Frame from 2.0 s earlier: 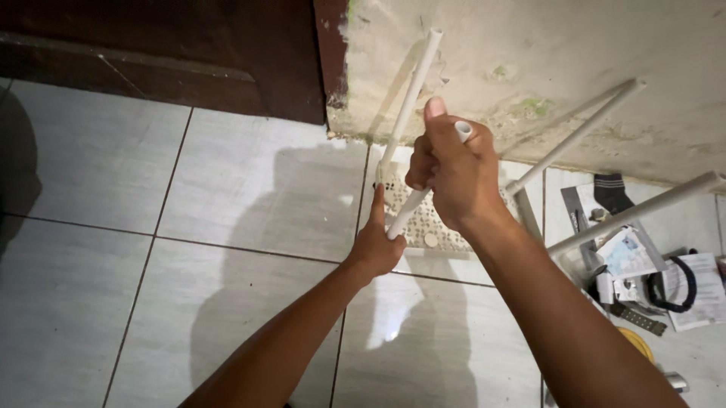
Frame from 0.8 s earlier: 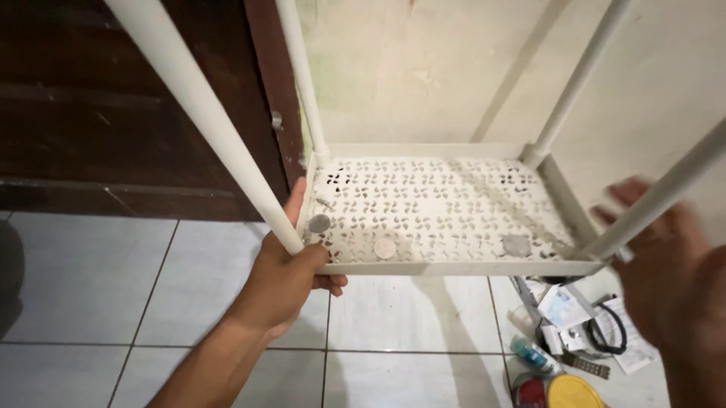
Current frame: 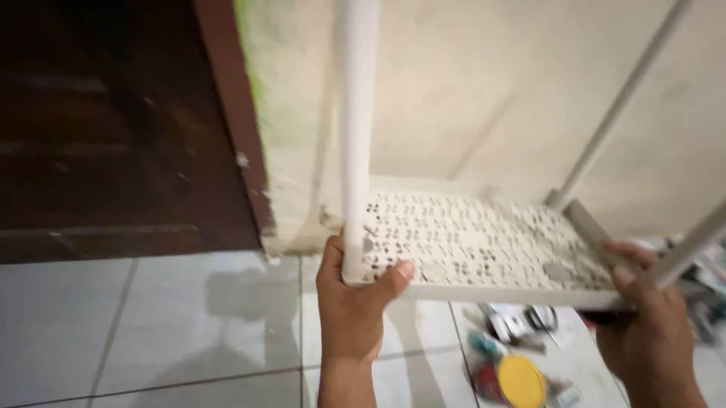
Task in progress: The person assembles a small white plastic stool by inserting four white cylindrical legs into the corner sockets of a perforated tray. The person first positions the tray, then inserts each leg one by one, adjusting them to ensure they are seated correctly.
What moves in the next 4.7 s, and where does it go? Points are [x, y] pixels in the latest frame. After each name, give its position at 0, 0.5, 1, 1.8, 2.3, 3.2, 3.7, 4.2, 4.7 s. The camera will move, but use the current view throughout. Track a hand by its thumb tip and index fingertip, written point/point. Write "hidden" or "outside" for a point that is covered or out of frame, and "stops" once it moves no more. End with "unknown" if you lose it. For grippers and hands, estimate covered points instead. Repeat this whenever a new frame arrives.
white perforated plastic tray with four legs: [476, 244] [454, 231] [464, 269] [479, 284] [461, 265] [463, 262] [475, 259] [419, 238] [429, 284]
gray coin: [556, 272] [538, 281] [517, 293] [508, 269] [479, 227] [472, 216] [480, 213] hidden hidden
pale coin: [434, 273] [447, 262] hidden hidden hidden hidden hidden hidden hidden
left hand: [406, 261]/[375, 238] [412, 252]/[388, 255] [402, 273]/[396, 282] [365, 268]/[372, 233] [376, 289]/[373, 268] [385, 282]/[373, 268] [374, 239]/[366, 201] [354, 215]/[349, 237] [376, 257]/[367, 267]
right hand: [627, 274]/[617, 247] [470, 233]/[504, 151] [396, 211]/[394, 250] [369, 212]/[356, 249] [324, 234]/[345, 270] [302, 212]/[311, 241] [344, 167]/[349, 221] [346, 160]/[339, 153] [435, 138]/[413, 194]

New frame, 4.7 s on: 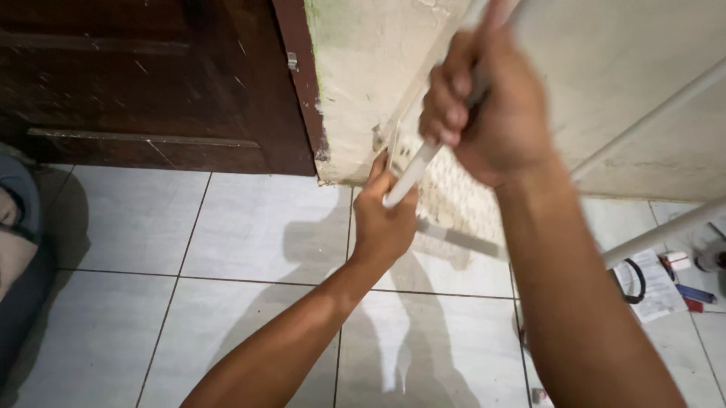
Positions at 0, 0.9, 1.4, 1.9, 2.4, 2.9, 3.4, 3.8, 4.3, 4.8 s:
white perforated plastic tray with four legs: [476, 204] [474, 223] [493, 230] [438, 200] [443, 214] [444, 224] [447, 225] [451, 240] [440, 229] [439, 231]
gray coin: hidden hidden hidden [480, 176] [487, 190] [474, 197] [483, 197] [489, 222] [482, 223] [489, 229]
silver coin: hidden hidden hidden hidden [353, 188] [353, 190] [358, 189] [370, 194] [354, 185] [352, 184]
left hand: [414, 181]/[404, 193] [408, 207]/[408, 215] [417, 202]/[414, 198] [359, 184]/[353, 168] [361, 190]/[359, 178] [361, 192]/[351, 163] [360, 192]/[356, 192] [374, 194]/[370, 167] [350, 185]/[349, 189] [350, 181]/[349, 169]
right hand: [513, 11]/[474, 92] [429, 73]/[430, 110] [447, 45]/[424, 86] [574, 155]/[582, 129] [529, 189]/[525, 182] [497, 211]/[482, 198] [501, 212]/[481, 195] [496, 219]/[481, 210] [495, 219]/[481, 208] [489, 238]/[475, 218]

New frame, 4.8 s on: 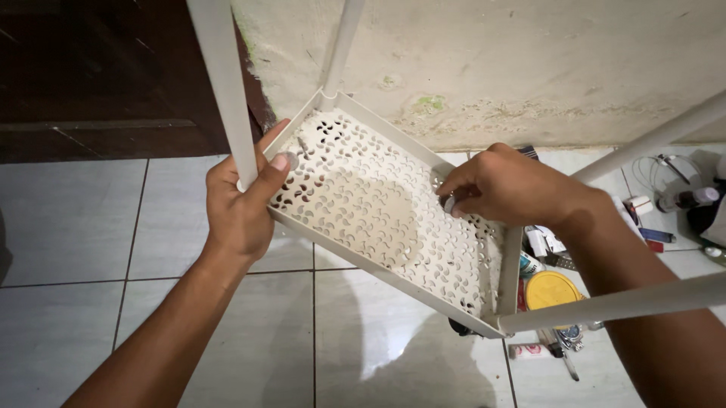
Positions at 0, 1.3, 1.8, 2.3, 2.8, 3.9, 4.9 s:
white perforated plastic tray with four legs: [391, 212] [424, 270] [425, 268] [428, 267] [431, 272] [387, 220] [337, 197]
silver coin: [288, 161] [353, 190] [360, 189] hidden hidden hidden hidden
left hand: [282, 158]/[285, 142] [338, 178]/[334, 148] [341, 178]/[337, 151] [343, 177]/[343, 158] [351, 183]/[347, 168] [290, 161]/[288, 148] [270, 162]/[267, 152]
right hand: [451, 216]/[436, 193] [346, 203]/[328, 180] [372, 197]/[380, 187] [369, 160]/[390, 166] [372, 169]/[374, 167] [425, 144]/[421, 153] [501, 169]/[503, 173]

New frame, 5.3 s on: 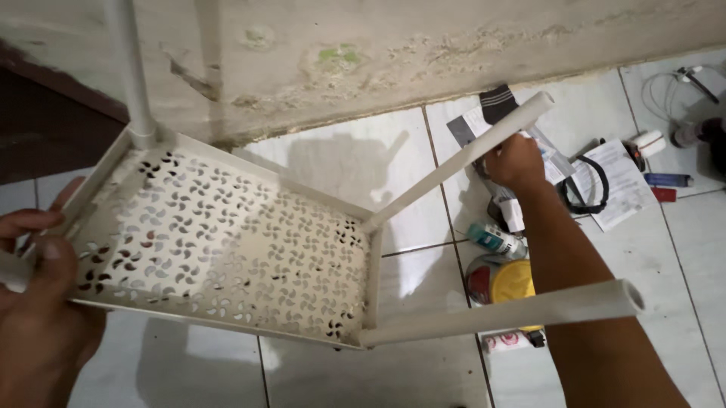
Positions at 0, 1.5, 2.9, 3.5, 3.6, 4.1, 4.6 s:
white perforated plastic tray with four legs: [227, 244] outside outside [192, 380] [191, 374] [124, 368] [149, 349]
left hand: [83, 237]/[76, 227] [132, 262]/[146, 254] outside outside outside outside outside
right hand: [487, 149]/[494, 146] outside outside/[268, 399] [249, 399]/[231, 356] [265, 371]/[253, 341] [223, 357]/[213, 336] [227, 361]/[220, 334]

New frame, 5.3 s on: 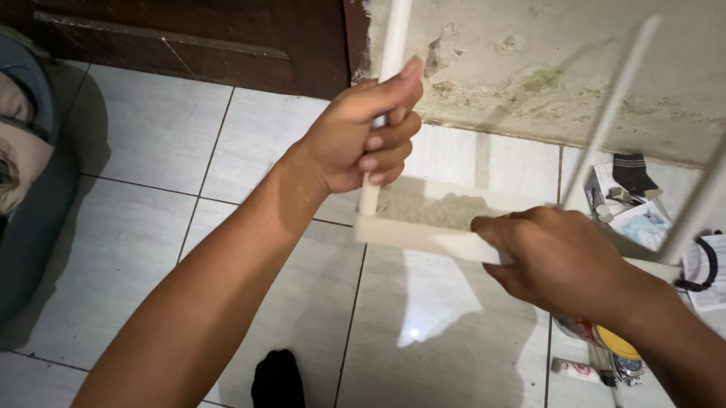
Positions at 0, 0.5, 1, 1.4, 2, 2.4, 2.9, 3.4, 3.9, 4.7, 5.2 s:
white perforated plastic tray with four legs: [499, 229] [508, 228] [498, 223] [510, 223] [494, 237] [503, 238] [501, 231] [506, 230] [503, 237] [510, 239] [500, 235]
left hand: [411, 61]/[385, 118] [418, 80]/[381, 119] [407, 43]/[414, 96] [411, 80]/[407, 115] [397, 64]/[398, 104] [406, 65]/[409, 97] [404, 66]/[408, 98] [405, 68]/[415, 105] [409, 70]/[414, 108] [435, 109]/[379, 29] [434, 229]/[440, 219]
right hand: [491, 269]/[480, 236] [491, 271]/[478, 242] [493, 269]/[479, 234] [489, 262]/[471, 230] [472, 278]/[465, 243] [479, 275]/[472, 241] [473, 272]/[461, 231] [485, 271]/[470, 230] [485, 279]/[475, 241] [483, 265]/[475, 227] [472, 267]/[485, 234]

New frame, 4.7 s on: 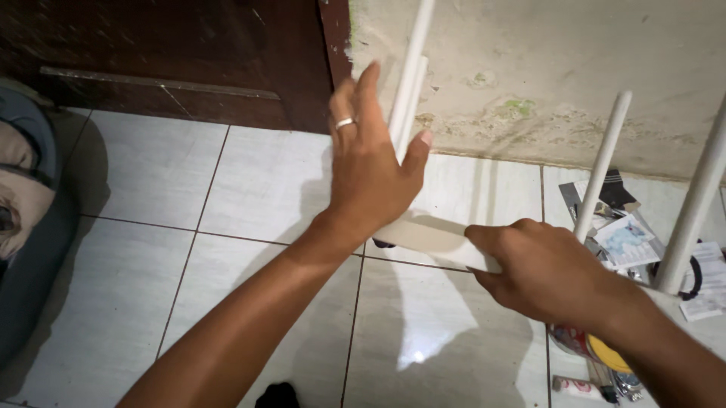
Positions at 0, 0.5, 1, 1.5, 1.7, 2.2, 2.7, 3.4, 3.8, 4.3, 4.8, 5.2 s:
white perforated plastic tray with four legs: [505, 252] [495, 248] [489, 260] [516, 262] [512, 258] [442, 234] [404, 225] [428, 266] [402, 261] [420, 252] [418, 249] [410, 252]
left hand: [426, 133]/[372, 65] [431, 244]/[437, 235] [443, 264]/[443, 263] [474, 290]/[472, 285] [469, 292]/[464, 289] [386, 254]/[390, 250] [460, 279]/[476, 261] [484, 310]/[496, 297] [470, 291]/[473, 280] [470, 295]/[490, 284] [471, 294]/[489, 281] [470, 286]/[482, 274]
right hand: [481, 278]/[471, 242] [470, 280]/[481, 247] [577, 208]/[656, 120] [536, 65]/[532, 127] [521, 72]/[505, 106] outside [615, 101]/[599, 166] [516, 167]/[532, 204] [496, 168]/[517, 208] [509, 159]/[515, 190] [504, 169]/[509, 199] [507, 157]/[519, 168]

